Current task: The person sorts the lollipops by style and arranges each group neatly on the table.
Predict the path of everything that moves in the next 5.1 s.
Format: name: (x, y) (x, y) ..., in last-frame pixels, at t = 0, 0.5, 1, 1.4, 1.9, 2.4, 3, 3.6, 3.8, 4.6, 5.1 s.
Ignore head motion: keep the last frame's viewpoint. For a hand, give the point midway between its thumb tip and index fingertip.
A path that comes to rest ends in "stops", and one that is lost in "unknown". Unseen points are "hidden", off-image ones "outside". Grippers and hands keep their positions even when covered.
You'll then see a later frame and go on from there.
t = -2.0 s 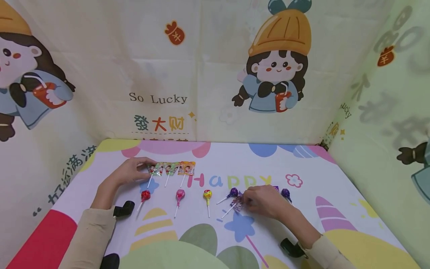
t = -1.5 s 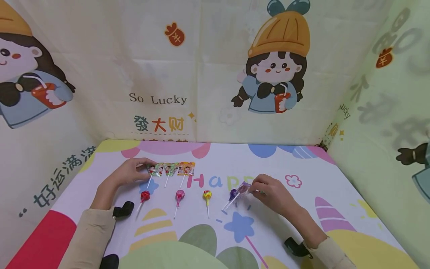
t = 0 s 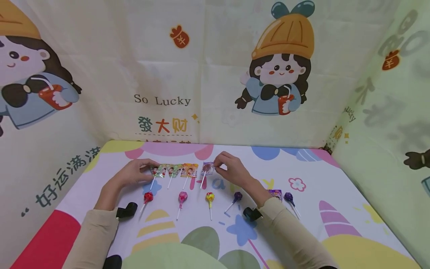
right hand: (215, 169) (209, 168) (209, 171) (216, 169) (225, 177) (238, 190) (257, 193) (275, 194) (276, 197) (274, 202) (274, 199)

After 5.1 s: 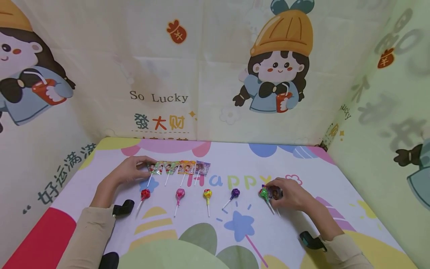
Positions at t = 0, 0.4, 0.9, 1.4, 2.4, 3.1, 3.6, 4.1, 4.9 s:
dark purple flat-wrapped lollipop: (274, 192) (274, 192) (272, 192) (269, 192) (273, 181) (265, 174) (255, 168) (242, 165) (222, 166)
right hand: (271, 196) (271, 195) (269, 196) (273, 200) (273, 188) (263, 178) (253, 173) (238, 169) (218, 171)

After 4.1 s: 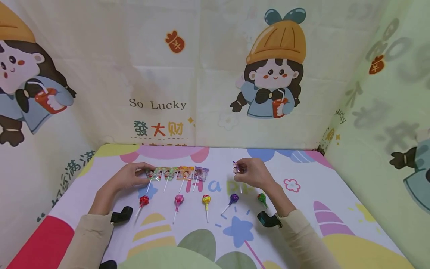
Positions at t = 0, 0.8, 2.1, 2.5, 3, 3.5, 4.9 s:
dark purple flat-wrapped lollipop: (239, 169) (220, 170) (213, 176) stops
left hand: (150, 177) (151, 177) (151, 178) (151, 178) (150, 176) (145, 173) (147, 203)
right hand: (236, 174) (216, 175) (212, 172) (215, 174) (215, 182) (206, 191) (174, 203)

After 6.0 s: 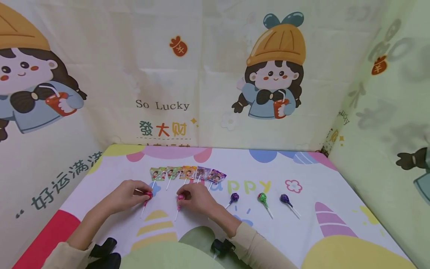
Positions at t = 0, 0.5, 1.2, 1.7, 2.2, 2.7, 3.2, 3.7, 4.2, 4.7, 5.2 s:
pink round lollipop: (180, 198) (181, 197) (162, 195) (158, 195) stops
right hand: (176, 201) (176, 201) (157, 197) (152, 198) (151, 198) (158, 191) (176, 193) (197, 194) (205, 195) (204, 199) (204, 201)

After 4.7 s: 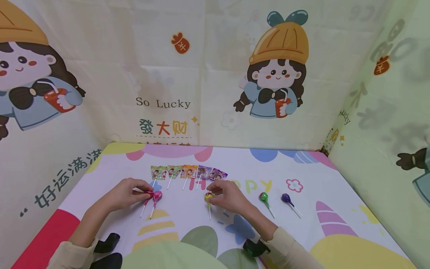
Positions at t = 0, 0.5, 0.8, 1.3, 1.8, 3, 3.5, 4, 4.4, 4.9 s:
yellow round lollipop: (208, 197) (209, 197) (208, 198) (208, 197) (198, 192) (177, 192) (170, 194) (167, 196) stops
right hand: (206, 198) (205, 200) (205, 200) (204, 199) (194, 194) (173, 194) (166, 196) stops

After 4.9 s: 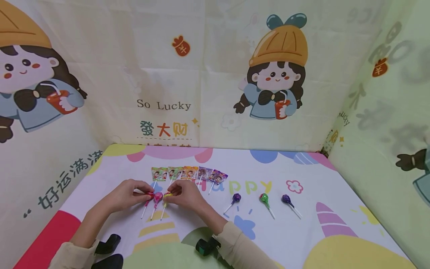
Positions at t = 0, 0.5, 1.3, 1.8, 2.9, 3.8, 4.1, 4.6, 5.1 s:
purple round lollipop: (236, 198) (236, 198) (236, 198) (236, 198) (235, 194) (235, 196) (235, 195) (233, 195) (226, 192)
right hand: (164, 198) (173, 198) (187, 202) (201, 201) (232, 195) (235, 198) (234, 198) (232, 198) (225, 194)

